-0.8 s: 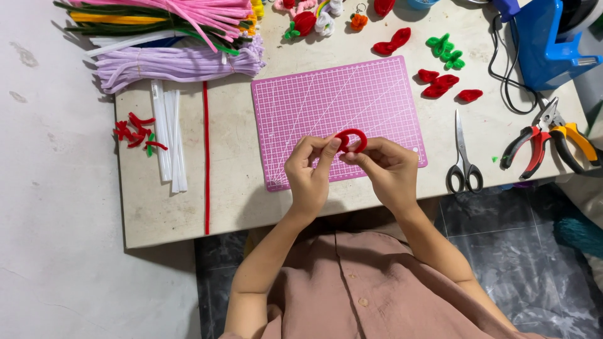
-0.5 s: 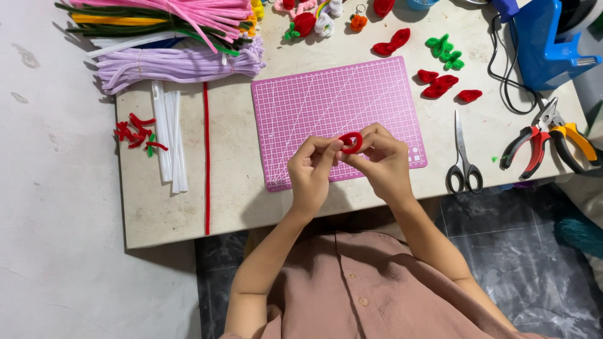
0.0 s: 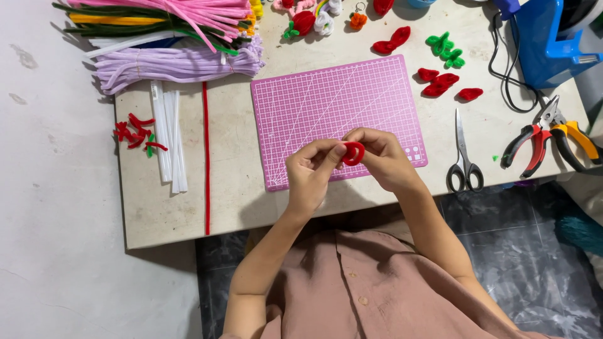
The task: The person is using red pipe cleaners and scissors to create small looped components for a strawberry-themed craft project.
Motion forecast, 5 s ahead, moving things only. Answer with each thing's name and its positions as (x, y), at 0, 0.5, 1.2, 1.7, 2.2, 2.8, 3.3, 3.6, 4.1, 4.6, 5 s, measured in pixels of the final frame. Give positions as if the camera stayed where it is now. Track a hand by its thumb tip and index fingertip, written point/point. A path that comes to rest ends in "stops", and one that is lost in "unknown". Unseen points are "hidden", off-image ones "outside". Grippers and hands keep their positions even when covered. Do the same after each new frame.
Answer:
red looped pipe cleaner: (351, 153) (347, 147) (347, 141) (345, 146) (341, 153) (323, 154) (324, 157) (321, 168) (326, 183) (318, 169) (310, 162)
black-handled scissors: (462, 157) (462, 157) (462, 157) (462, 157) (462, 157) (468, 165) (476, 172) (502, 197) (363, 193) (374, 184) (455, 152)
left hand: (344, 144)/(345, 142) (343, 145)/(342, 143) (340, 140)/(341, 139) (336, 140)/(339, 136) (333, 148)/(334, 146) (323, 154)/(320, 148) (329, 160)/(326, 151) (328, 167)/(323, 164) (345, 189)/(341, 178) (335, 174)/(331, 164) (323, 164)/(319, 156)
right hand: (345, 151)/(342, 153) (394, 115)/(391, 115) (346, 141)/(357, 141) (343, 146)/(339, 140) (373, 108)/(378, 112) (464, 180)/(481, 183) (463, 199)/(483, 218) (453, 232)/(463, 201) (368, 235)/(371, 221) (370, 211)/(386, 220) (454, 172)/(478, 173)

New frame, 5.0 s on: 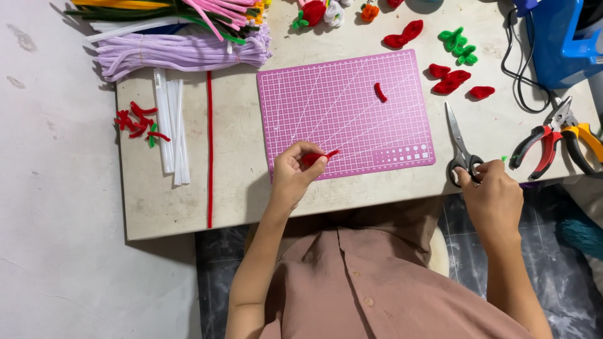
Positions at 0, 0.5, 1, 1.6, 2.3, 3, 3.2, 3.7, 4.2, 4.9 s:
red looped pipe cleaner: (314, 159) (314, 161) (314, 157) (313, 152) (320, 154) (342, 159) (344, 159) (345, 152) (341, 152) (340, 138)
short red pipe cleaner offcut: (380, 92) (338, 101) (131, 121) hidden hidden hidden hidden hidden hidden hidden
left hand: (327, 161)/(323, 153) (330, 161)/(326, 152) (325, 165)/(317, 162) (311, 153)/(310, 145) (331, 156)/(327, 145) (337, 165)/(340, 157) (338, 166)/(340, 150) (339, 156)/(339, 151) (334, 156)/(333, 151) (333, 151)/(334, 140)
right hand: (458, 173)/(483, 174) (359, 95)/(367, 94) (144, 119)/(139, 111) (322, 141)/(312, 141) (333, 151)/(330, 148) (348, 163)/(340, 154) (351, 162)/(346, 154) (343, 156)/(351, 152) (342, 153)/(342, 145) (348, 149)/(349, 139)

